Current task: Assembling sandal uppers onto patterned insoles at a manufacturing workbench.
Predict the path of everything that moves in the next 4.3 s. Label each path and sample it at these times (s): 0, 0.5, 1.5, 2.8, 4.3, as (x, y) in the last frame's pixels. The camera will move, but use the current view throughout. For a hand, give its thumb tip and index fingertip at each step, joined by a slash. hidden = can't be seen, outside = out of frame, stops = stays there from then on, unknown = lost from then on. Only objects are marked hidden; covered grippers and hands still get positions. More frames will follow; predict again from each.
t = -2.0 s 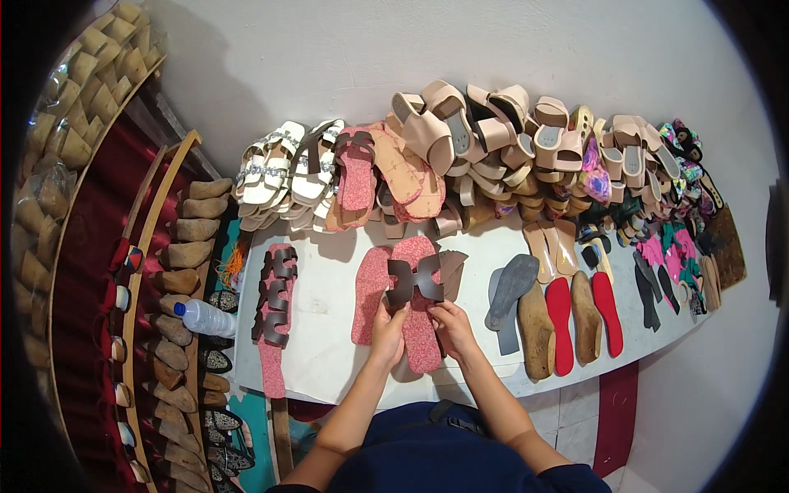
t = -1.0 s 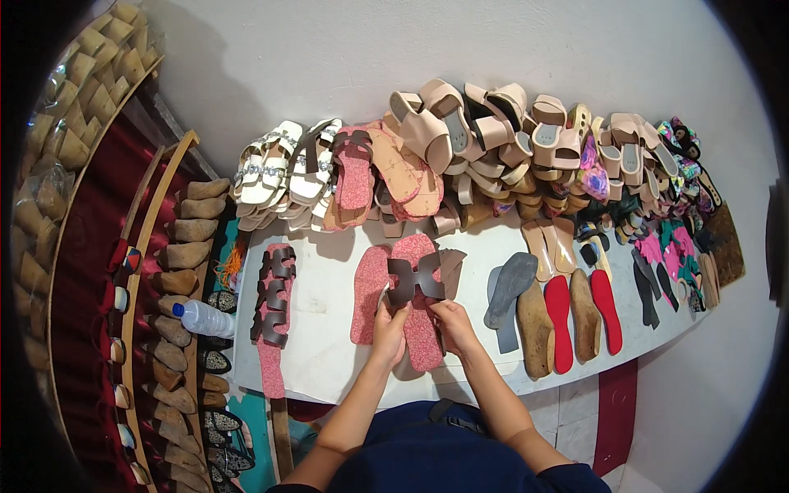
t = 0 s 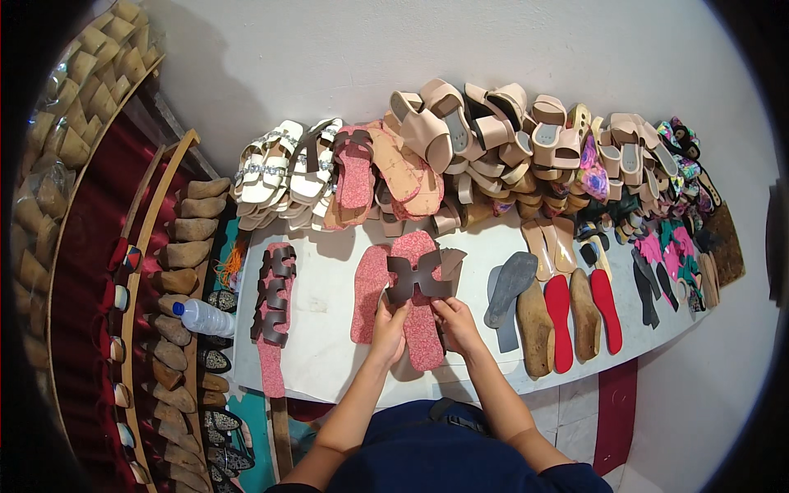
left hand: (408, 303)/(402, 287) (411, 297)/(407, 283) (408, 296)/(405, 285) (410, 293)/(407, 285) (412, 314)/(411, 315)
right hand: (437, 301)/(429, 303) (439, 302)/(432, 297) (449, 296)/(452, 279) (434, 301)/(432, 288) (438, 304)/(437, 292)

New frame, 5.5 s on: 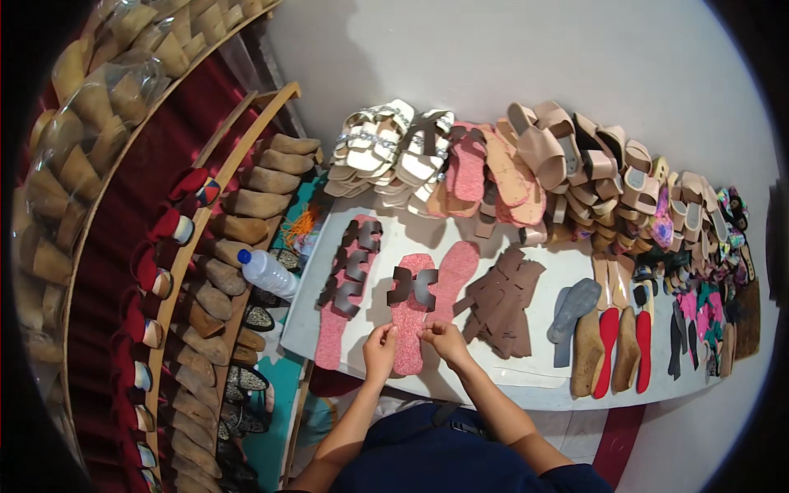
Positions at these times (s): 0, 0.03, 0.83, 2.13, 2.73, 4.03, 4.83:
pink insole with brown H-shaped upper: (411, 312) (407, 310) (378, 319) (385, 316) (388, 315) stops
pink patterned insole: (451, 282) (451, 282) (451, 282) (451, 282) (451, 282) (453, 266) (491, 311)
brown H-shaped sandal upper: hidden hidden hidden hidden hidden (512, 294) (542, 297)
left hand: (395, 329)/(392, 324) (391, 329)/(388, 323) (368, 344)/(368, 330) (387, 344)/(389, 329) (393, 335)/(395, 326) (444, 254)/(441, 252) (481, 294)/(483, 285)
right hand: (420, 332)/(418, 328) (416, 331)/(415, 328) (390, 336)/(395, 332) (398, 346)/(396, 338) (432, 342)/(435, 333) (513, 282)/(534, 271) (567, 278)/(562, 271)

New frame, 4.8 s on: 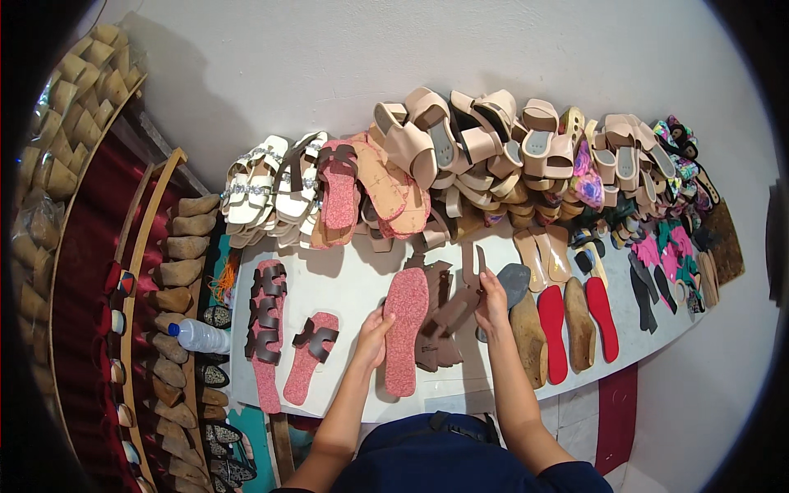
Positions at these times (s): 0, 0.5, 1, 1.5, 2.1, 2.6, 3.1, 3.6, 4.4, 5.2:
pink patterned insole: (404, 330) (410, 336) (412, 339) (415, 336) (420, 335) (430, 344) (428, 342) (428, 340) (422, 332) (421, 329)
brown H-shaped sandal upper: (464, 299) (479, 304) (463, 298) (454, 293) (444, 300) (432, 307) (430, 311) (427, 311) (417, 309) (416, 310)
left hand: (391, 316)/(394, 305) (395, 320)/(403, 313) (401, 326)/(390, 314) (398, 323)/(407, 319) (400, 324)/(410, 318) (415, 330)/(423, 322) (413, 324)/(421, 322) (412, 322)/(419, 325) (401, 320)/(407, 324) (402, 320)/(409, 315)
right hand: (486, 274)/(481, 266) (499, 278)/(465, 281) (479, 296)/(477, 290) (473, 292)/(479, 294) (464, 289)/(455, 280) (438, 298)/(433, 287) (432, 299)/(429, 289) (435, 298)/(434, 289) (457, 298)/(457, 285) (453, 298)/(450, 278)

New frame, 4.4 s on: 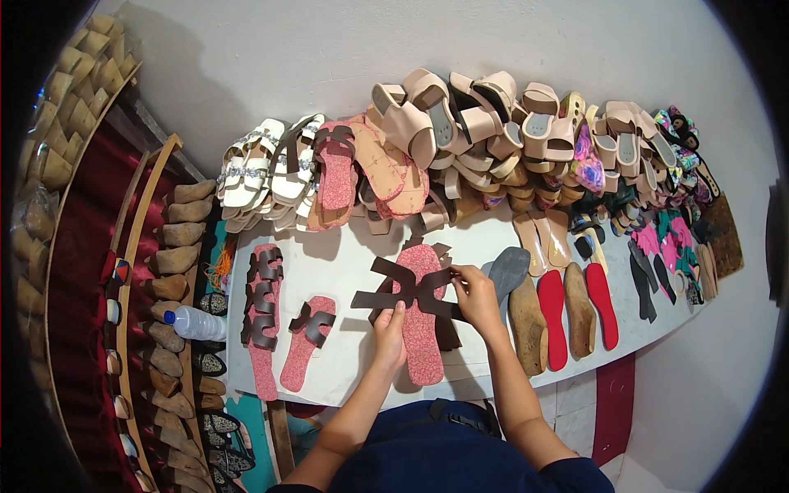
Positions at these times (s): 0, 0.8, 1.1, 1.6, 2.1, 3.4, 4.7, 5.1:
pink patterned insole: (420, 316) (419, 312) (421, 312) (424, 313) (420, 313) (431, 305) (438, 302) (447, 299)
brown H-shaped sandal upper: (415, 292) (414, 293) (416, 294) (423, 294) (416, 292) (420, 280) (432, 280) (444, 278)
left hand: (399, 303)/(405, 308) (400, 303)/(407, 298) (401, 302)/(409, 300) (406, 303)/(411, 301) (398, 302)/(405, 299) (409, 293)/(415, 295) (410, 298)/(416, 294) (398, 299)/(404, 284)
right hand: (456, 281)/(456, 267) (452, 281)/(449, 260) (448, 286)/(444, 263) (447, 285)/(442, 269) (453, 287)/(452, 266) (448, 291)/(442, 281) (447, 294)/(445, 285) (459, 289)/(456, 282)

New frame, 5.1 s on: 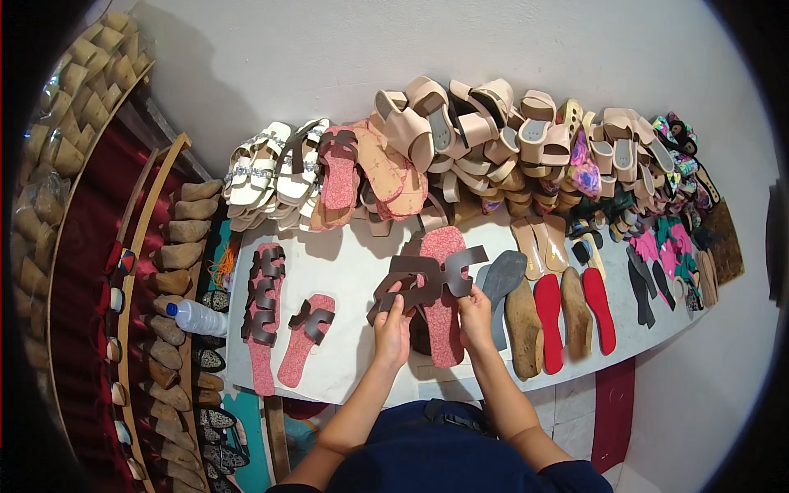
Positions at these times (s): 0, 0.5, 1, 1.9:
left hand: (395, 296)/(402, 283) (388, 291)/(411, 279) (387, 290)/(411, 279) (414, 303)/(417, 293)

